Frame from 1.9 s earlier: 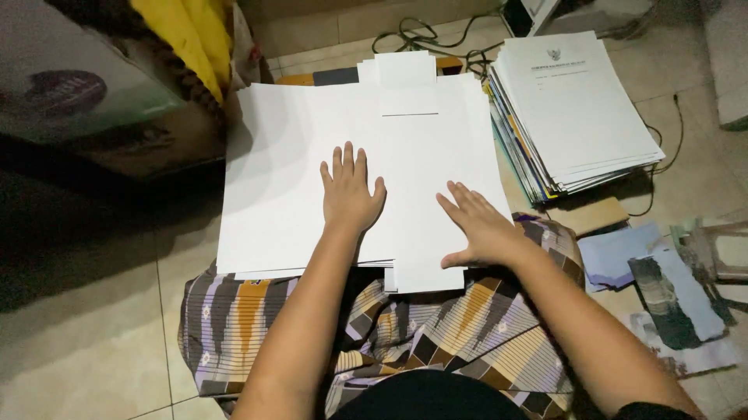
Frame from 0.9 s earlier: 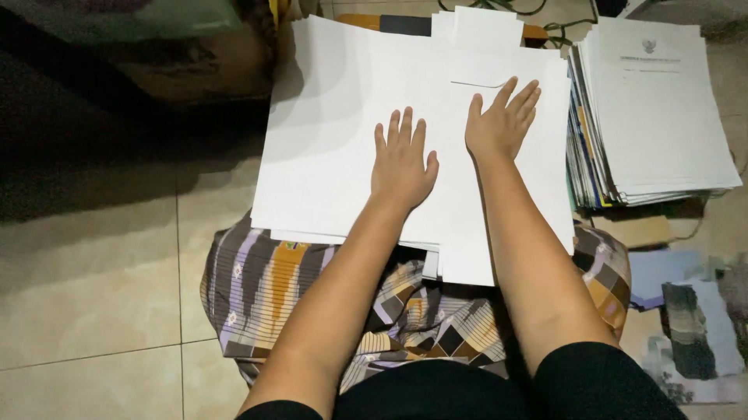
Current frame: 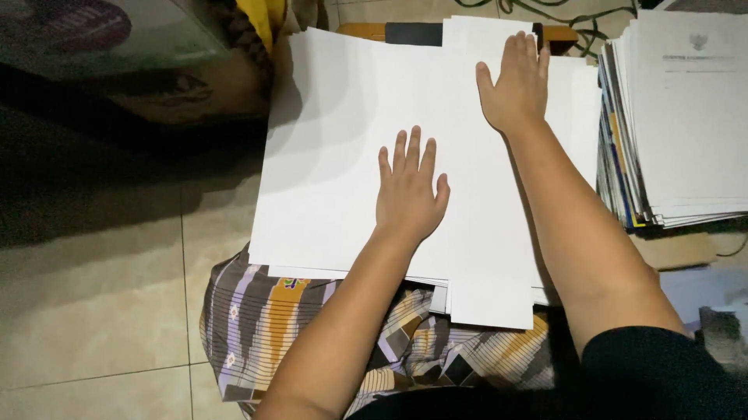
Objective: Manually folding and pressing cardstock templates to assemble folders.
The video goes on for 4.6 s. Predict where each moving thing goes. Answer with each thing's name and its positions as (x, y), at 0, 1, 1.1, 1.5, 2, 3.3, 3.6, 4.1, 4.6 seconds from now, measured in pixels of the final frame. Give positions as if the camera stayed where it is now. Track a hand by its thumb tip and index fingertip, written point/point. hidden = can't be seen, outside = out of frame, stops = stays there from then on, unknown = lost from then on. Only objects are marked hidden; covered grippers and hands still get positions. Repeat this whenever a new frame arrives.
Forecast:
left hand: (441, 178)/(428, 142) (463, 124)/(446, 94) (453, 90)/(437, 64) (445, 153)/(432, 122) (425, 195)/(423, 162) (458, 92)/(436, 56) (453, 120)/(436, 85) (470, 148)/(454, 111) (479, 138)/(460, 102)
right hand: (485, 66)/(515, 39) (526, 158)/(563, 138) (525, 156)/(561, 137) (524, 156)/(560, 137) (426, 175)/(444, 139) (531, 172)/(560, 137) (528, 175)/(556, 140) stops

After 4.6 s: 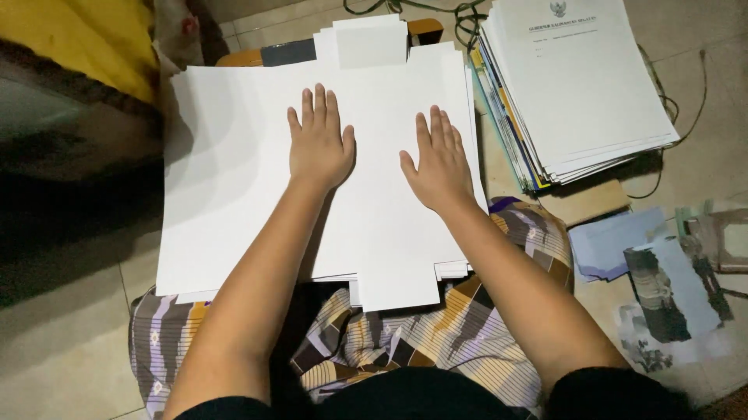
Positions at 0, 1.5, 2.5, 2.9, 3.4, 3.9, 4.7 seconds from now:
white folder with black Garuda emblem: (582, 72) (439, 170) (410, 158) (406, 159) (402, 156) (408, 150) (321, 163)
left hand: (350, 127)/(331, 96) (344, 188)/(337, 162) (343, 202)/(325, 158) (337, 202)/(323, 157) (337, 202)/(324, 159) (324, 186)/(329, 157) (273, 182)/(257, 144)
right hand: (403, 151)/(422, 118) (394, 239)/(391, 238) (485, 205)/(494, 175) (469, 204)/(485, 175) (450, 208)/(475, 170) (441, 162)/(418, 137) (314, 238)/(324, 190)

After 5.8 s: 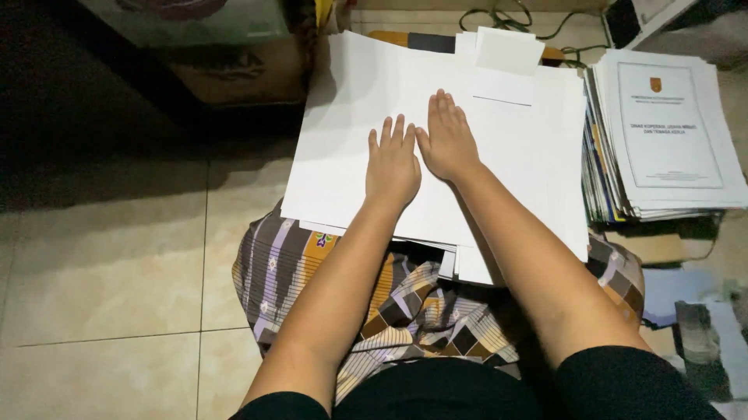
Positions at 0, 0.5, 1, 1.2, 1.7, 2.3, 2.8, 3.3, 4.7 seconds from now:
left hand: (408, 153)/(411, 128) (418, 151)/(408, 129) (457, 192)/(452, 161) (458, 116)/(453, 90) (461, 168)/(457, 141) (461, 165)/(459, 139) (464, 167)/(456, 140) (463, 168)/(451, 139) (457, 165)/(446, 134)
right hand: (419, 126)/(435, 100) (436, 138)/(445, 112) (490, 157)/(504, 131) (486, 156)/(500, 131) (478, 153)/(491, 128) (550, 238)/(534, 200) (547, 216)/(559, 193) (537, 237)/(559, 214) (530, 141)/(573, 127)

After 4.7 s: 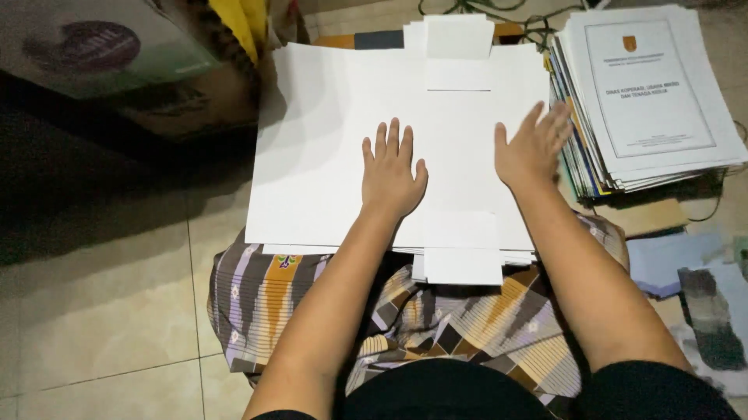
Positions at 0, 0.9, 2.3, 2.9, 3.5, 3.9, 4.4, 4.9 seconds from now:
left hand: (421, 163)/(407, 131) (418, 164)/(402, 129) (420, 161)/(407, 133) (418, 161)/(402, 130) (417, 158)/(403, 126) (417, 158)/(401, 125) (419, 163)/(405, 136) (494, 107)/(491, 76)
right hand: (497, 125)/(542, 103) (496, 84)/(509, 58) (461, 149)/(476, 122) (489, 93)/(480, 83) (453, 64)/(452, 37) (451, 71)/(466, 44) (496, 155)/(517, 131) (492, 162)/(512, 130)

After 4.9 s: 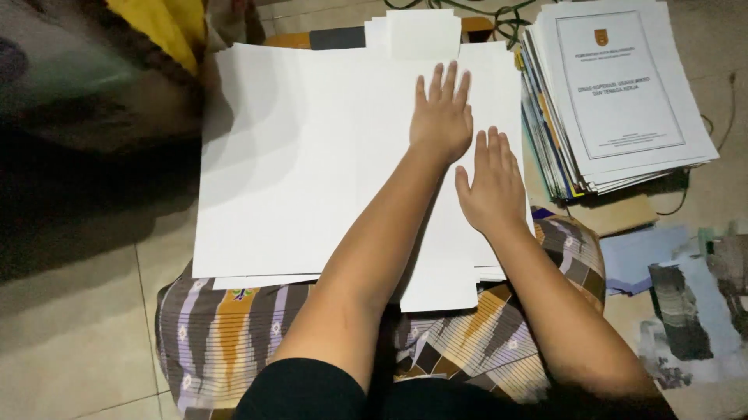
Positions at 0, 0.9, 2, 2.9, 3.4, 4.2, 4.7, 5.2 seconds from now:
left hand: (465, 107)/(462, 72) (355, 162)/(349, 129) (323, 150)/(325, 121) (331, 149)/(329, 131) (357, 87)/(347, 51) (388, 205)/(378, 168) (376, 78)/(358, 46) (366, 199)/(374, 172)
right hand: (463, 170)/(484, 135) (451, 140)/(484, 106) (373, 222)/(390, 183) (475, 137)/(488, 107) (469, 146)/(484, 114) (465, 142)/(478, 111) (466, 143)/(480, 109) (499, 139)/(497, 115)

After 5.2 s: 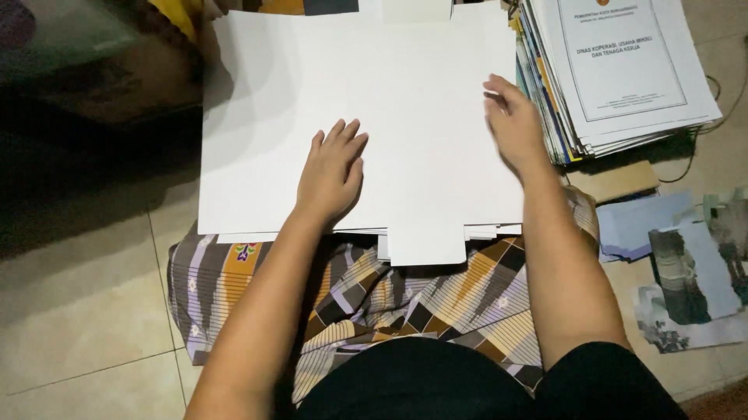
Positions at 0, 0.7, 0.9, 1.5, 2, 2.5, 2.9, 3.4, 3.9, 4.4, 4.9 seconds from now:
white folder with orange crest and border: (619, 49) (635, 38) (515, 56) (434, 134) (407, 126) (413, 123) (413, 115) (332, 120) (336, 120) (346, 124) (346, 124)
left hand: (356, 163)/(364, 137) (333, 138)/(349, 131) (339, 140)/(352, 132) (373, 169)/(360, 125) (354, 150)/(347, 121) (362, 168)/(353, 120) (362, 161)/(353, 119) (173, 87)/(241, 57) (350, 168)/(349, 140) (352, 127)/(345, 98) (360, 77)/(344, 43)
right hand: (489, 107)/(486, 84) (678, 81)/(676, 80) (507, 151)/(499, 132) (518, 199)/(532, 178) (495, 200)/(496, 172) (504, 191)/(506, 170) (501, 146)/(475, 126) (337, 193)/(359, 143) (347, 195)/(357, 146) (398, 158)/(405, 129) (406, 164)/(412, 132)

